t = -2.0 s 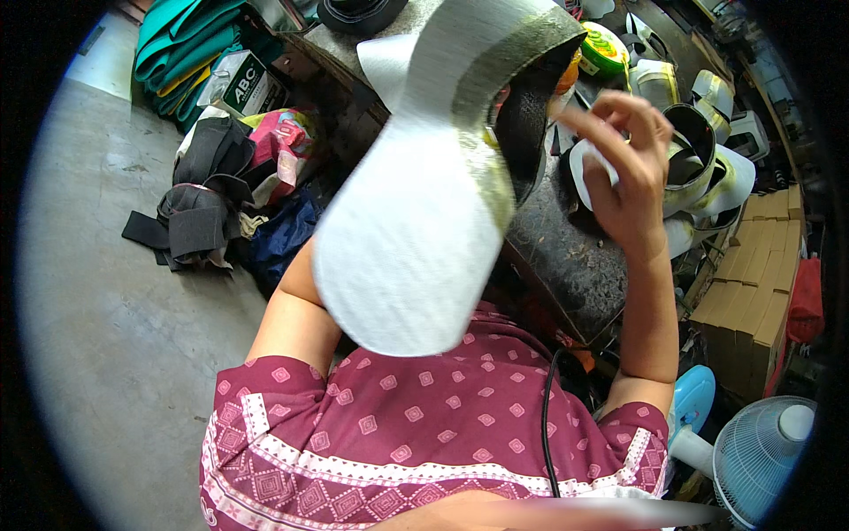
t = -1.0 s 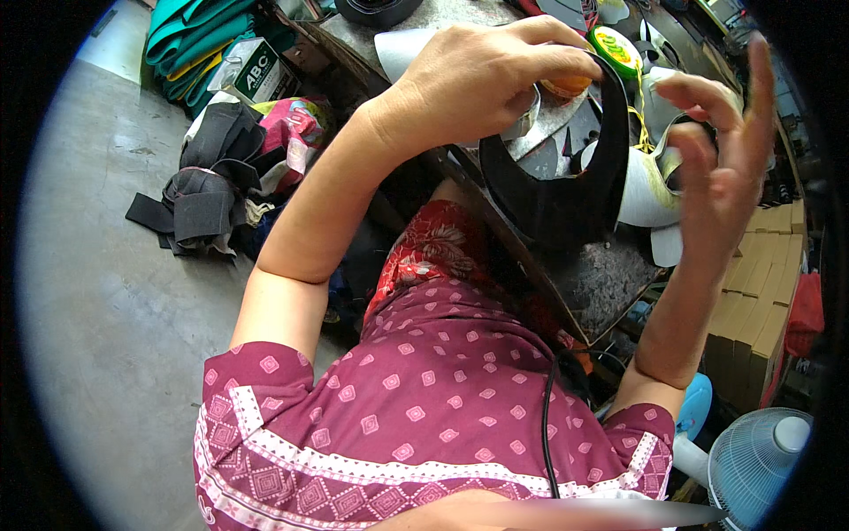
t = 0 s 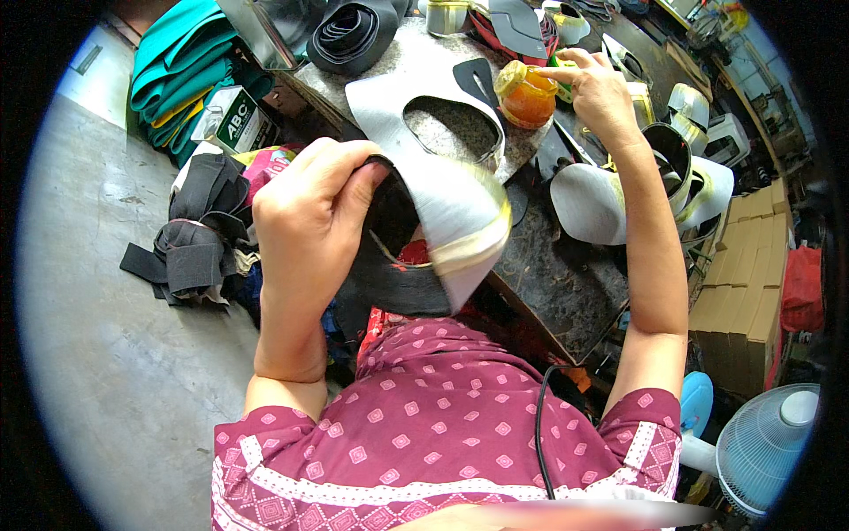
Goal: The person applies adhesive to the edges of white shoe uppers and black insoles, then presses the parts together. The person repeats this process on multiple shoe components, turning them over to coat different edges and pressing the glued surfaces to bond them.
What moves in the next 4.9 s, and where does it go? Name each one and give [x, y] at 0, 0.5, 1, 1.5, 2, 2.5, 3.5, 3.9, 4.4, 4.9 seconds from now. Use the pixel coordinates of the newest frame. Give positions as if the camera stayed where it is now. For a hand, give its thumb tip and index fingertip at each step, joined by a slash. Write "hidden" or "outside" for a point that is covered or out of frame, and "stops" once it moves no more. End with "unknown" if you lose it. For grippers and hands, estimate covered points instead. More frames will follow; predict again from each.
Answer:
white shoe upper with black lining: [431, 226] [444, 209] [489, 222] [508, 262] [508, 240] [518, 236] [522, 243] [510, 230] [511, 231] [507, 245]
left hand: [380, 166]/[372, 154] [405, 151]/[391, 145] [473, 135]/[452, 136] [492, 182]/[485, 170] [479, 156]/[487, 161] [504, 165]/[515, 174] [520, 162]/[534, 172] [505, 141]/[520, 154] [518, 158]/[522, 164] [511, 147]/[527, 152]
right hand: [579, 81]/[548, 70] [596, 94]/[565, 78] [593, 102]/[593, 69] [565, 152]/[584, 84] [634, 312]/[583, 213] [595, 251]/[529, 197] [580, 279]/[539, 185] [514, 280]/[520, 218] [518, 252]/[530, 195] [523, 290]/[519, 192]

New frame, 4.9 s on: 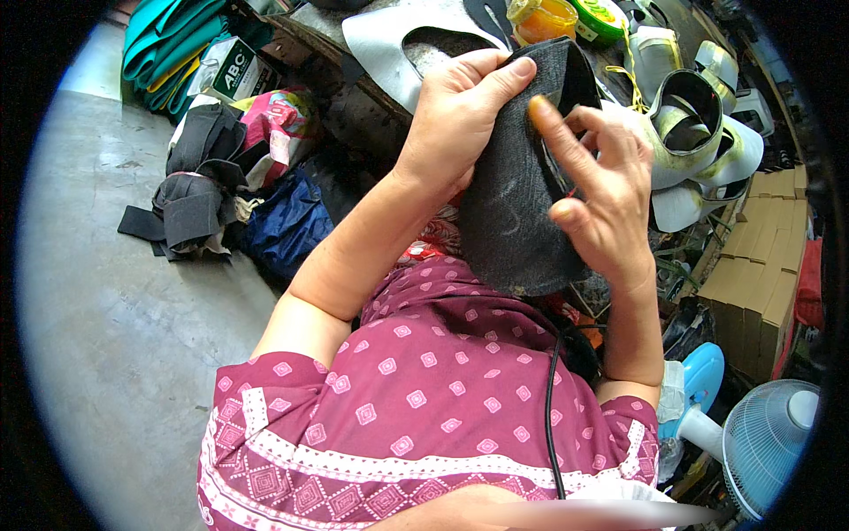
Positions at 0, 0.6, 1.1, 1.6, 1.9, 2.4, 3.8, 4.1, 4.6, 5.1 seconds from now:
white shoe upper with black lining: [524, 173] [506, 146] [501, 122] [442, 105] [460, 109] [523, 170] [526, 138] [518, 126] [521, 136] [525, 138]
left hand: [527, 63]/[545, 71] [497, 42]/[518, 47] [424, 16]/[453, 10] [359, 50]/[377, 19] [366, 39]/outside [560, 110]/[579, 80] [485, 127]/[520, 128] [461, 118]/[506, 104] [489, 120]/[521, 115] [465, 112]/[514, 102]
right hand: [542, 222]/[537, 114] [557, 246]/[535, 126] [611, 191]/[591, 60] [603, 21]/[565, 2] [613, 32]/[575, 9] [632, 109]/outside [578, 200]/[576, 103] [598, 256]/[542, 131] [593, 218]/[551, 103] [594, 237]/[549, 109]

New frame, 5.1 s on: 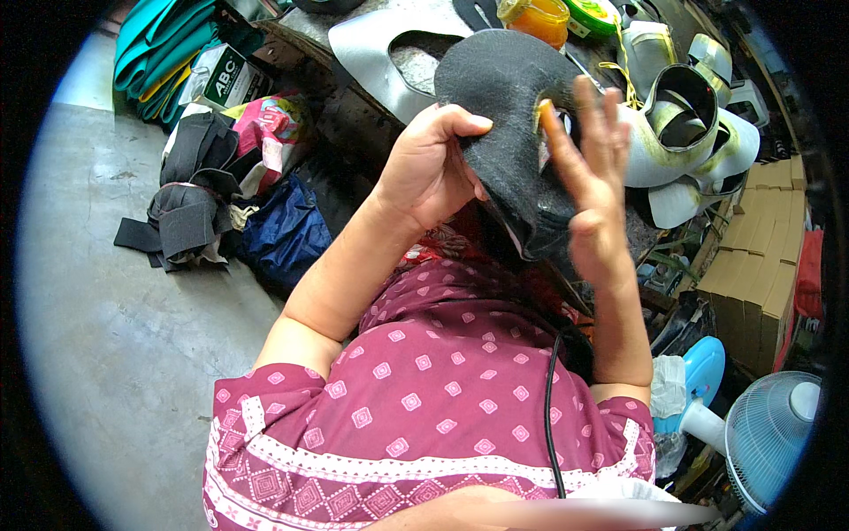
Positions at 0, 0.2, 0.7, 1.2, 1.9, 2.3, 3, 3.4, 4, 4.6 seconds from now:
white shoe upper with black lining: [515, 139] [503, 132] [539, 133] [573, 61] [427, 132] [457, 131] [508, 147] [526, 164] [529, 185] [535, 188]
left hand: [453, 115]/[503, 103] [439, 101]/[487, 89] [474, 103]/[516, 98] [477, 122]/[450, 75] [324, 131]/[320, 74] [378, 113]/[389, 56] [444, 87]/[468, 49] [495, 103]/[522, 66] [511, 99]/[543, 74] [525, 85]/[555, 64]
right hand: [586, 241]/[539, 109] [589, 256]/[522, 148] [604, 128]/[659, 35] [698, 50]/[721, 8] [599, 14]/outside [601, 7]/outside [705, 52]/[591, 9] [672, 129]/[529, 93] [649, 203]/[557, 89] [638, 246]/[553, 112]

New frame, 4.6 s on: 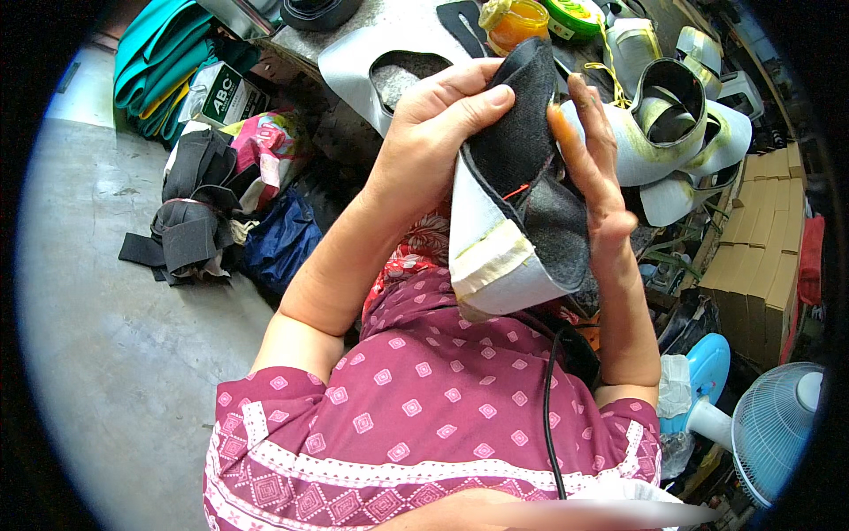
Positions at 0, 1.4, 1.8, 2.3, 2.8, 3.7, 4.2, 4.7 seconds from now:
white shoe upper with black lining: [517, 192] [502, 158] [369, 7] [356, 28] [405, 58] hidden hidden hidden
left hand: [501, 93]/[531, 70] [485, 62]/[508, 32] [266, 68]/outside [229, 35]/[223, 24] outside unknown
right hand: [622, 243]/[534, 117] [614, 262]/[520, 137] [592, 43]/[573, 18] [582, 14]/outside [548, 47]/[496, 10] [569, 72]/[502, 46] [525, 175]/[480, 113] [544, 129]/[480, 111]

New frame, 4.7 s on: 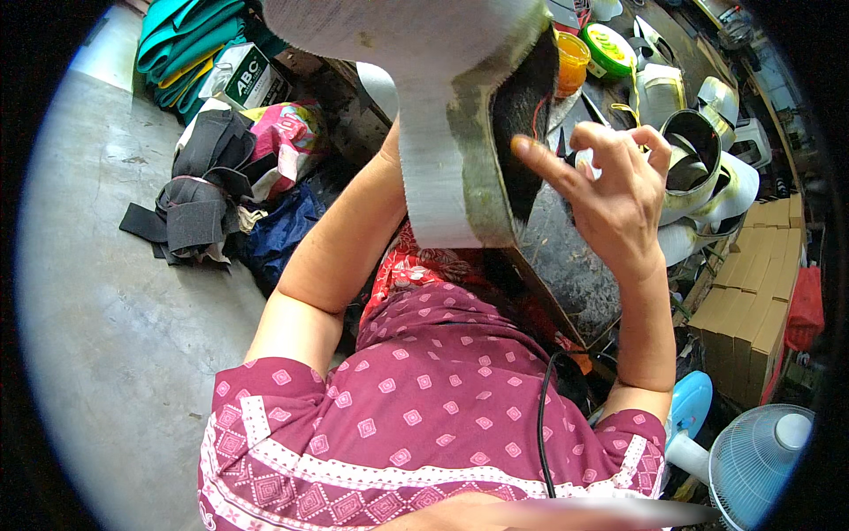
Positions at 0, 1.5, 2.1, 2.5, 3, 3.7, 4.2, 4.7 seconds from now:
white shoe upper with black lining: hidden outside [669, 40] stops
white shoe upper with black lining: [378, 88] [378, 88] [378, 88] [378, 88] [378, 88] [378, 88] [433, 102] [426, 86]

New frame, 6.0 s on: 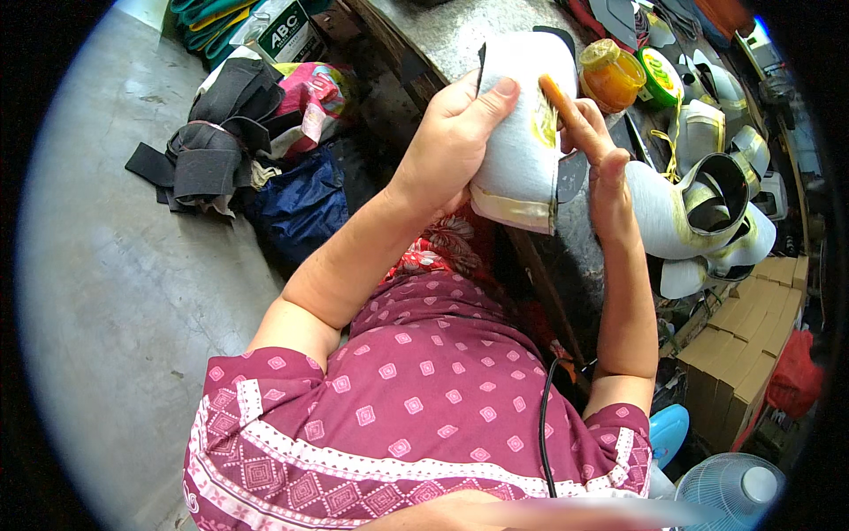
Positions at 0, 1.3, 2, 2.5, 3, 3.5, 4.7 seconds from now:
white shoe upper with black lining: [521, 133] [515, 103] [514, 144] [493, 119] [372, 59] [493, 123] [535, 174]
left hand: [505, 76]/[526, 73] [497, 60]/[510, 55] [507, 97]/[529, 91] [468, 65]/[491, 59] [228, 98]/[344, 32] [461, 58]/[503, 59] [537, 85]/[561, 101]
right hand: [629, 158]/[539, 95] [531, 205]/[529, 114] [579, 181]/[550, 89] [523, 249]/[507, 161] [661, 88]/[632, 62] [704, 99]/[694, 69] [641, 202]/[599, 116]

